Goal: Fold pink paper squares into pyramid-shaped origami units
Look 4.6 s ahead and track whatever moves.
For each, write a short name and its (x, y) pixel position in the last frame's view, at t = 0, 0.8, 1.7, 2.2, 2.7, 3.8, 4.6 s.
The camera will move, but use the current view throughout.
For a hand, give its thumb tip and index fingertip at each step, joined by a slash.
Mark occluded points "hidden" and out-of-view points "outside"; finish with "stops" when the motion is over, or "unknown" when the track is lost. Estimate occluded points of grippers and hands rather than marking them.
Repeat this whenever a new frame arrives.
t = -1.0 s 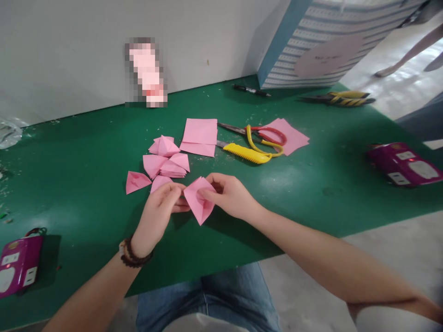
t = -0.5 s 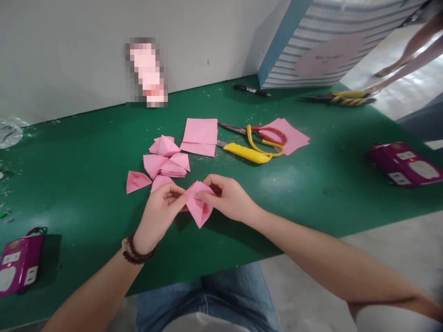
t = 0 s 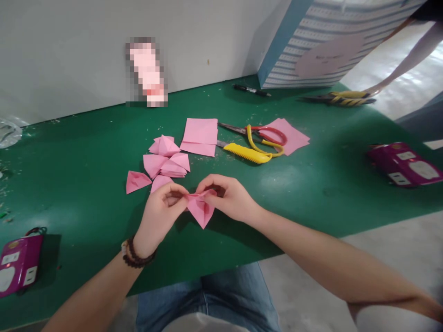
folded pink origami paper: (201, 207) (199, 208) (200, 209) (203, 215) (203, 219) (201, 201) (208, 209)
left hand: (191, 198)/(189, 195) (190, 198)/(190, 197) (191, 200)/(190, 191) (190, 201)/(192, 192) (191, 202)/(192, 196) (193, 205)/(195, 195) (200, 204)/(201, 198)
right hand: (204, 195)/(199, 194) (202, 199)/(199, 197) (203, 197)/(202, 201) (200, 204)/(202, 206) (199, 203)/(201, 209) (206, 199)/(202, 195) (203, 201)/(207, 203)

